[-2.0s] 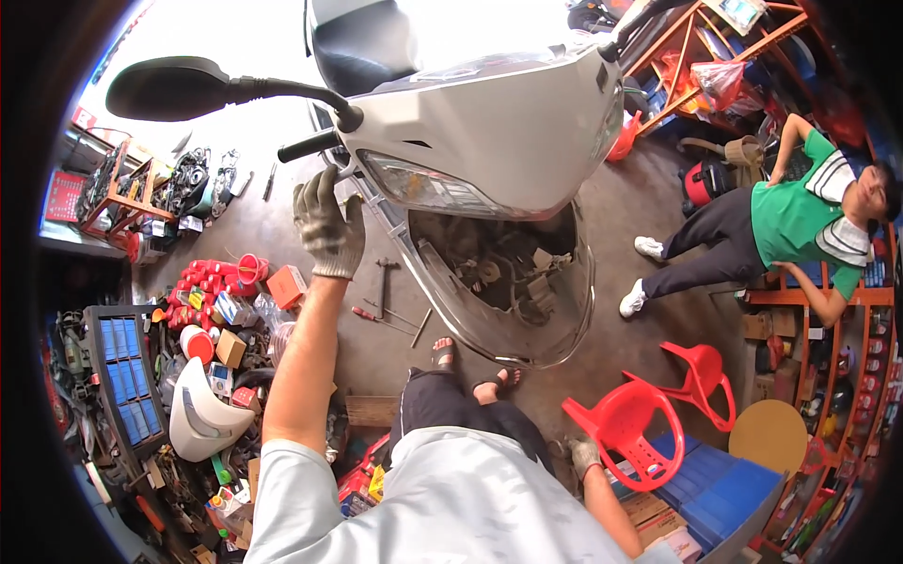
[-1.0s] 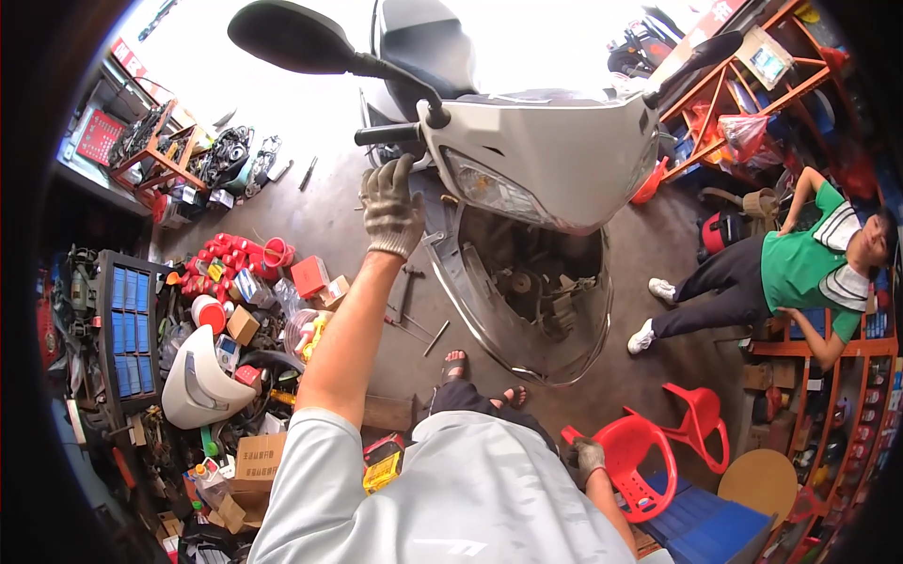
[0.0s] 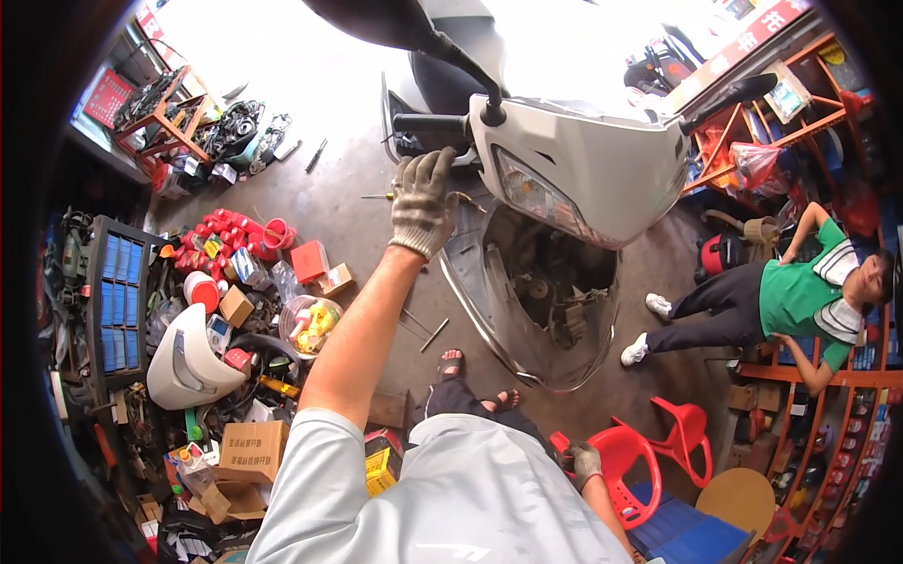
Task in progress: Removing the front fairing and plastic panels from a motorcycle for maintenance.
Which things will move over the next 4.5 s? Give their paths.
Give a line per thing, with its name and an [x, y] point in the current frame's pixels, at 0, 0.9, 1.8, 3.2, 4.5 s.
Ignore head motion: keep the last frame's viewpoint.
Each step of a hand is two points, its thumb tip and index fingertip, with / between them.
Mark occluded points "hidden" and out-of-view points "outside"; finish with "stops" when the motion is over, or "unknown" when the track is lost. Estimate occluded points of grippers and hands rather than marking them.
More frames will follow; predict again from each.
left hand: [452, 197]/[453, 150] [446, 200]/[448, 154] [436, 192]/[441, 151] [606, 313]/[598, 306] [688, 180]/[670, 182]
right hand: [574, 445]/[569, 441] [562, 444]/[559, 441] [568, 460]/[564, 462] [663, 389]/[660, 386] [631, 142]/[625, 146]

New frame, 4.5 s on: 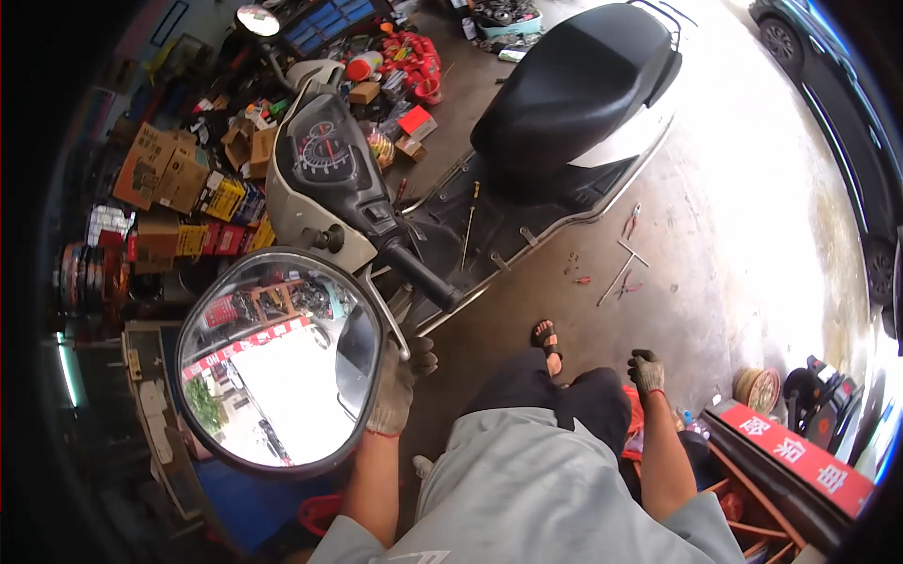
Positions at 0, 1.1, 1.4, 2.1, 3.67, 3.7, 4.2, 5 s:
scooter handlebar assembly with headlight cowl and mirrors: [325, 162] [338, 163] [316, 167] [208, 240] stops
left hand: [391, 340]/[408, 327] [382, 363]/[381, 355] [286, 370]/[287, 358] [385, 374]/[376, 376] [417, 338]/[412, 335] [417, 338]/[413, 335] [418, 334]/[412, 331] [429, 323]/[420, 321]
right hand: [635, 359]/[631, 354] [632, 288]/[625, 289] [632, 290]/[624, 291] [544, 315]/[539, 315] [529, 246]/[522, 244] [529, 247]/[522, 244] [537, 256]/[521, 249] [500, 264]/[499, 263]

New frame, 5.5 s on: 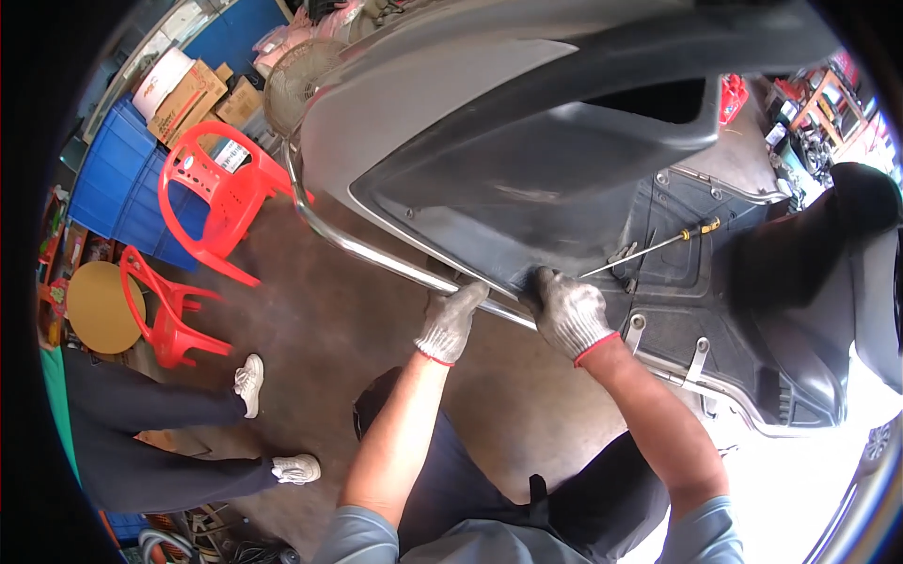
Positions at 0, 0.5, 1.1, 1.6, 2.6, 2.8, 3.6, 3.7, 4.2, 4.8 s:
left hand: [479, 289]/[475, 276] [481, 283]/[481, 279] [436, 239]/[441, 223] [449, 229]/[455, 221] [337, 224]/[347, 213] [333, 225]/[348, 213] [340, 210]/[238, 149] [368, 192]/[266, 67] [347, 187]/[343, 86] [316, 198]/[311, 144]
right hand: [532, 298]/[544, 288] [537, 298]/[543, 286] [491, 269]/[503, 266] [490, 271]/[505, 270] [474, 276]/[497, 275] [473, 276]/[495, 275] [479, 275]/[497, 272] [478, 274]/[496, 272] [476, 277]/[495, 277] [475, 286]/[492, 287]

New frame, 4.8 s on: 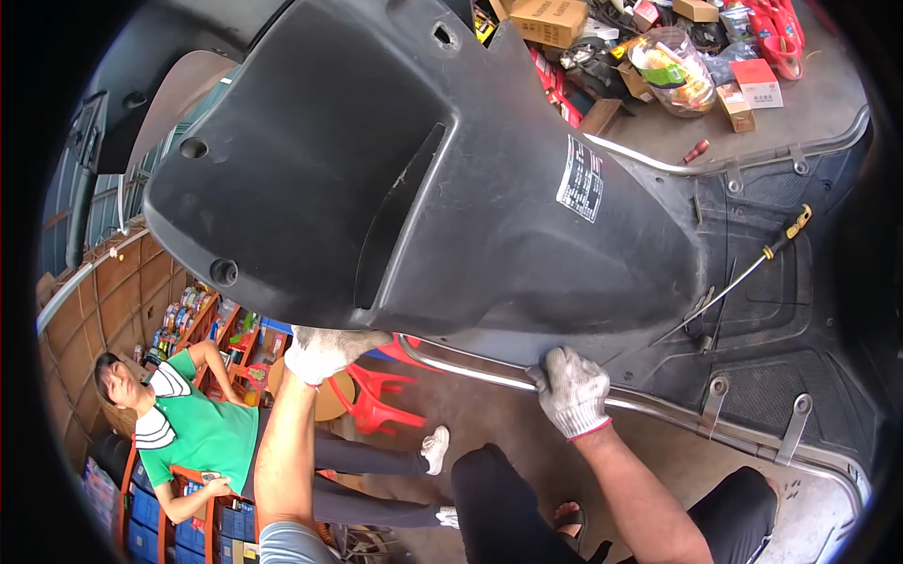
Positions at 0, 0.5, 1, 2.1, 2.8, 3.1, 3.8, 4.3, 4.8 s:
left hand: [381, 339]/[373, 309] [385, 344]/[368, 294] [401, 349]/[364, 322] [473, 315]/[479, 298] [482, 317]/[494, 295] [461, 334]/[479, 308] [476, 337]/[474, 327] [394, 347]/[381, 334] [348, 277]/[367, 250]
right hand: [540, 371]/[553, 370] [542, 366]/[555, 365] [557, 361]/[570, 359] [438, 303]/[436, 270] [430, 310]/[427, 266] [412, 305]/[419, 286] [392, 315]/[406, 295] [395, 319]/[405, 295] [401, 320]/[412, 296]

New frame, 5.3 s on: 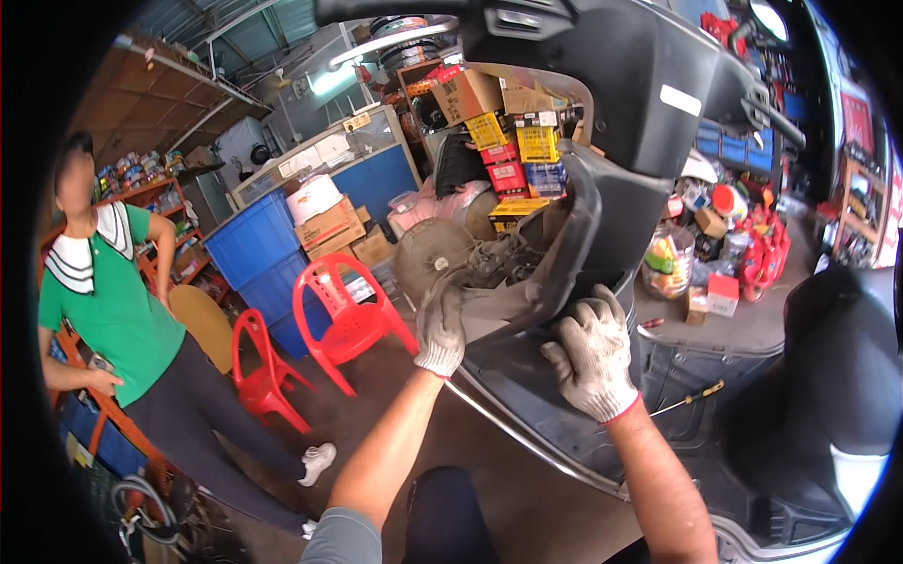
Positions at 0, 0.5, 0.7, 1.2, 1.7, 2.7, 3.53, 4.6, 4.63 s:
left hand: [452, 289]/[461, 272] [525, 316]/[525, 278] [538, 336]/[530, 273] [566, 340]/[559, 275] [568, 337]/[564, 288] [573, 336]/[550, 274] [470, 380]/[457, 359] [528, 416]/[538, 410] [531, 419]/[541, 413]
right hand: [552, 352]/[566, 338] [575, 347]/[572, 299] [586, 346]/[586, 302] [615, 223]/[640, 204] [612, 244]/[622, 181] [596, 235]/[623, 193] [662, 278]/[672, 255] [568, 323]/[568, 312] [568, 324]/[568, 312]

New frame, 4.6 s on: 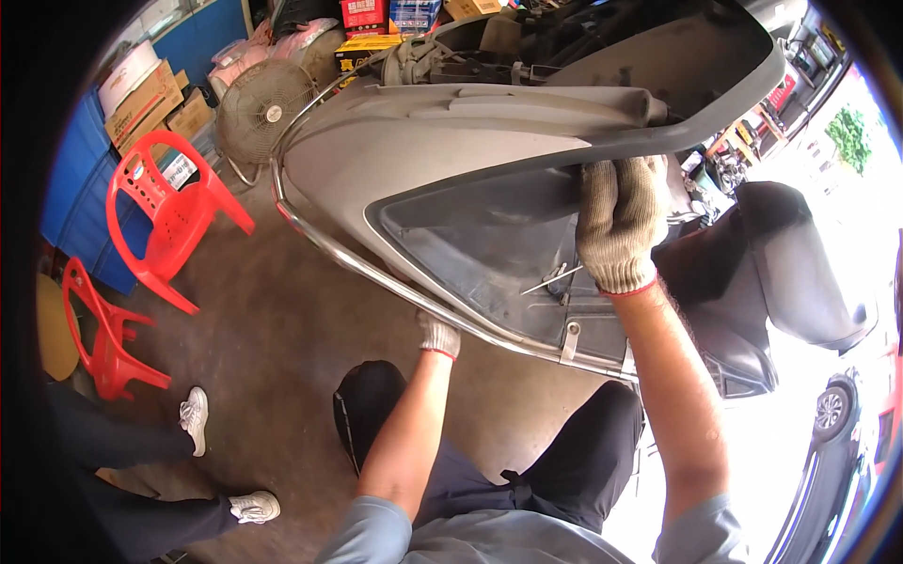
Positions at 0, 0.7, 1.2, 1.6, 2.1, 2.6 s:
yellow and black screwdriver: [553, 281] [553, 281] [553, 281] [600, 262] [595, 258] [541, 366]
left hand: [431, 286]/[438, 276] [363, 281]/[379, 253] [390, 251]/[374, 250] [383, 249]/[368, 247] [377, 250]/[365, 251] [383, 251]/[379, 254]
right hand: [597, 161]/[597, 144] [573, 168]/[596, 157] [627, 239]/[636, 215] [585, 281]/[582, 265] [589, 263]/[585, 256] [548, 367]/[544, 371]

